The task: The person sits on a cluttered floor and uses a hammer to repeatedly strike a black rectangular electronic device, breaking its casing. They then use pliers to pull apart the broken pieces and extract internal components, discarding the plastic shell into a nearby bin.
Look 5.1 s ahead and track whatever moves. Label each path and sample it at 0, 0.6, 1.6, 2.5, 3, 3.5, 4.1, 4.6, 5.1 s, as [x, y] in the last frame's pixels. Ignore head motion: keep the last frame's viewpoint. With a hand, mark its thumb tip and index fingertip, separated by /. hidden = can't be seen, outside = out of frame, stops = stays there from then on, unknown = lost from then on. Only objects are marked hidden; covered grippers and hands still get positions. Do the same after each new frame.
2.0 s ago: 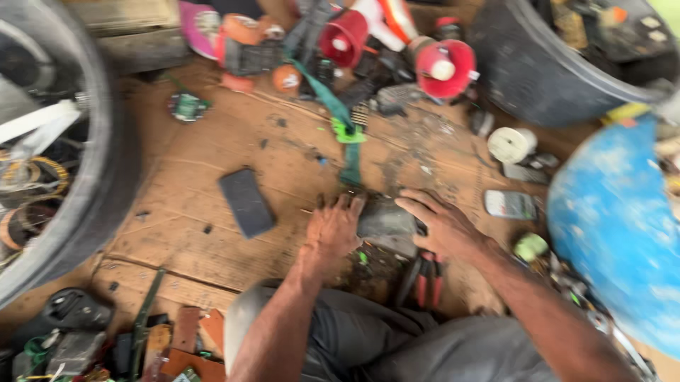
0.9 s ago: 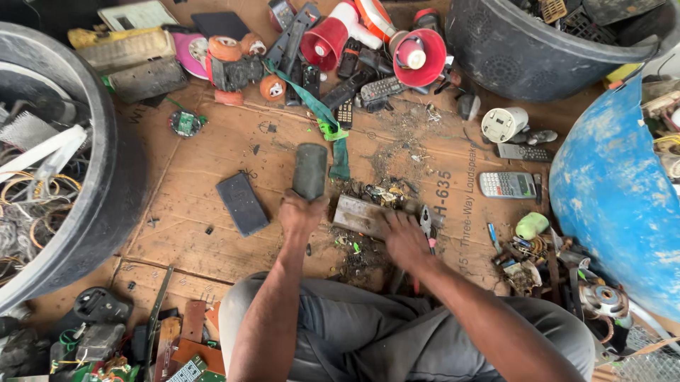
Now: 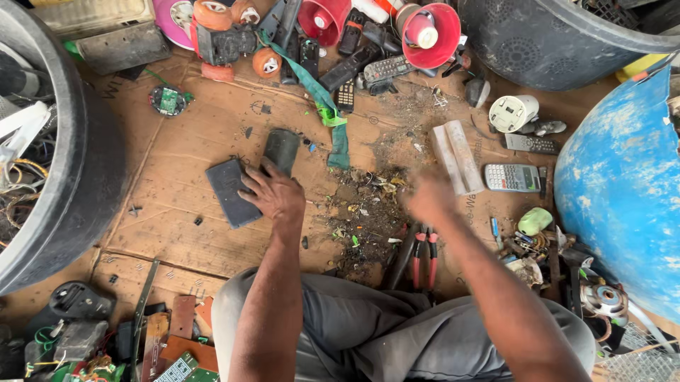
dark portable speaker: [278, 157] [339, 171] [306, 166] [303, 152] [348, 161] [348, 161] [358, 143] [276, 191] [279, 195]
metal-handled hammer: [405, 253] [446, 236] [462, 211] stops
red-handled pliers: [426, 246] [466, 239] [488, 221] stops
left hand: [289, 178]/[259, 157] [348, 193]/[318, 164] [337, 218]/[327, 199] [323, 184]/[287, 160] [333, 187]/[304, 167] [340, 178]/[309, 158] [332, 166]/[312, 161] [313, 183]/[290, 154] [317, 182]/[291, 154]
right hand: [401, 195]/[418, 180] [459, 258]/[447, 230] [407, 252]/[414, 229] [351, 252]/[351, 226] [351, 266]/[343, 255] [466, 106]/[485, 91] [355, 163]/[383, 141] [378, 177]/[391, 160] [364, 167]/[364, 168]

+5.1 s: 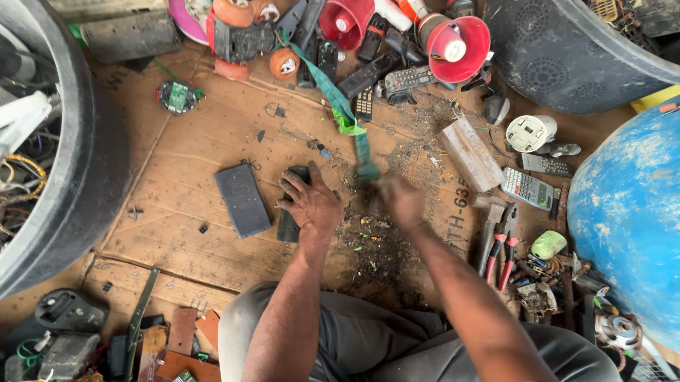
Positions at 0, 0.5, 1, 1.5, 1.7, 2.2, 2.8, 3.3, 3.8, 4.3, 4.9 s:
left hand: [334, 193]/[308, 162] [336, 191]/[307, 160] [338, 192]/[308, 162] [338, 193]/[310, 164] [339, 195]/[312, 164] [341, 189]/[311, 161] [335, 190]/[308, 161] [334, 191]/[305, 163] [340, 189]/[311, 162] [347, 199]/[322, 164] [338, 196]/[317, 165]
right hand: [382, 179]/[381, 181] [385, 199]/[385, 190] [377, 178]/[383, 168] [386, 179]/[394, 172] [428, 177]/[424, 162] [415, 188]/[428, 176] [414, 192]/[411, 187] [399, 184]/[393, 182] [398, 190]/[396, 194] [419, 297]/[414, 294] [509, 159]/[526, 152]

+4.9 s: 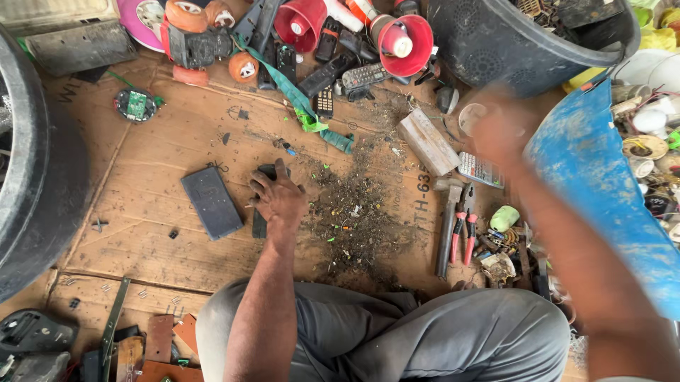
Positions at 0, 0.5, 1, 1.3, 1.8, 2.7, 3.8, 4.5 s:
dark portable speaker: [265, 201] [265, 201] [280, 184] [305, 181] [303, 163] [292, 155] [337, 193] [351, 206]
metal-handled hammer: [448, 223] [448, 223] [448, 223] [448, 223] [448, 223] [448, 223] [449, 215] [434, 200]
left hand: [300, 188]/[276, 160] [303, 187]/[278, 160] [298, 188]/[257, 160] [317, 201]/[287, 171] [319, 187]/[284, 176] [307, 174]/[274, 167] [326, 219]/[311, 189] [344, 233]/[325, 196]
right hand: [450, 138]/[464, 130] [374, 204]/[373, 207] [383, 209]/[383, 209] [408, 193]/[410, 175] [352, 278]/[332, 267] [337, 192]/[327, 191] [442, 215]/[445, 211] [424, 199]/[423, 201]

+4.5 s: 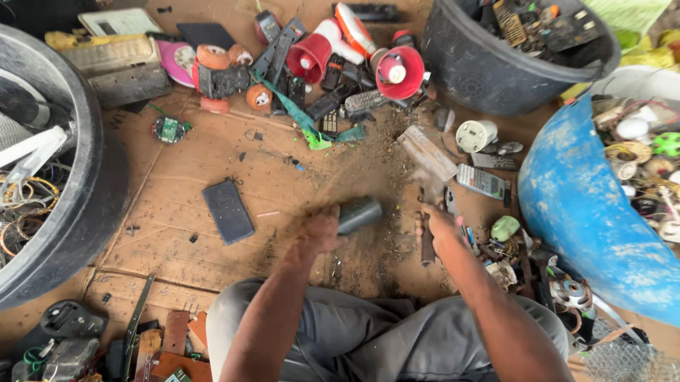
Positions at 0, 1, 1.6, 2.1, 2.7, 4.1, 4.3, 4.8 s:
dark portable speaker: [355, 215] [342, 211] [339, 206] [337, 209] [335, 210] [362, 209] [359, 210] [354, 212]
pale rectangular block: [427, 154] [427, 154] [427, 154] [427, 154] [417, 150] [377, 218] stops
metal-handled hammer: [430, 207] [381, 203] [384, 196] [451, 225] [445, 234] [444, 214] [438, 211] [387, 203]
left hand: [348, 239]/[331, 206] [339, 238]/[317, 205] [337, 233]/[317, 216] [327, 229]/[311, 207] [334, 235]/[309, 207] [348, 217]/[340, 190] [346, 233]/[333, 206] [346, 237]/[331, 210]
right hand: [421, 207]/[421, 209] [372, 218]/[387, 221] [376, 211]/[381, 220] [442, 223]/[451, 222] [416, 177]/[438, 165] [437, 215]/[433, 217] [429, 204]/[425, 211] [387, 228]/[403, 229]

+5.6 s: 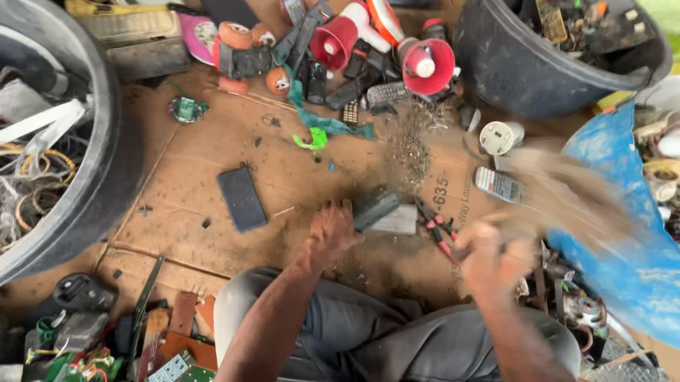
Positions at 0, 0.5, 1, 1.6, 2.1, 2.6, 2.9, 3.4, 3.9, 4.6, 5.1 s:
dark portable speaker: [373, 210] [370, 217] [375, 224] [367, 215] [370, 215] [371, 212] stops
metal-handled hammer: [537, 202] [434, 208] [408, 216] [436, 212] [386, 229] [386, 229] [417, 213] [434, 222] [437, 239] [407, 212] [392, 224]
left hand: [363, 235]/[343, 200] [361, 243]/[345, 209] [361, 249]/[345, 217] [361, 239]/[343, 210] [365, 240]/[348, 201] [371, 237]/[348, 204] [372, 235]/[346, 201] [369, 233]/[343, 197] [371, 231]/[349, 192] [375, 234]/[348, 198] [377, 235]/[348, 195]
right hand: [480, 229]/[470, 239] [426, 232]/[436, 234] [410, 244]/[425, 240] [428, 229]/[439, 231] [388, 251]/[408, 247] [388, 254]/[403, 249] [408, 238]/[409, 258] [415, 233]/[417, 238] [411, 257]/[413, 258] [401, 237]/[410, 235] [392, 251]/[405, 256]

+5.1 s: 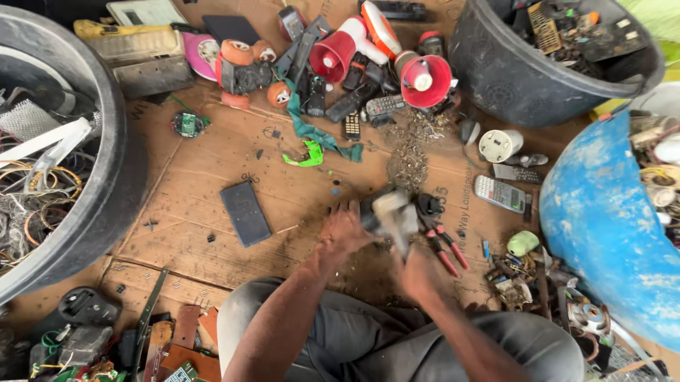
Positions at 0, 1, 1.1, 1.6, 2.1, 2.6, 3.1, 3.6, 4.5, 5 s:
dark portable speaker: [376, 210] [379, 212] [377, 211] [380, 208] [379, 205] [375, 207] [376, 201] [365, 196] [400, 213] [391, 222]
metal-handled hammer: [396, 226] [428, 228] [406, 228] [466, 220] [417, 206] [408, 212] [439, 219] [412, 247] [423, 248] [423, 248]
long black plastic casing fragment: hidden hidden hidden hidden hidden hidden [348, 175] [344, 191] [318, 205] [330, 203]
left hand: [382, 237]/[352, 198] [374, 242]/[352, 198] [375, 247]/[349, 200] [371, 240]/[348, 201] [373, 235]/[350, 199] [374, 239]/[353, 206] [353, 197]/[342, 202] [362, 218]/[351, 209] [392, 247]/[390, 229] [323, 192]/[318, 191]
right hand: [397, 252]/[410, 258] [407, 256]/[416, 246] [400, 255]/[416, 243] [435, 248]/[434, 249] [412, 236]/[424, 235] [404, 238]/[418, 236] [424, 232]/[424, 235] [389, 256]/[394, 268] [425, 214]/[397, 218] [387, 245]/[407, 211]

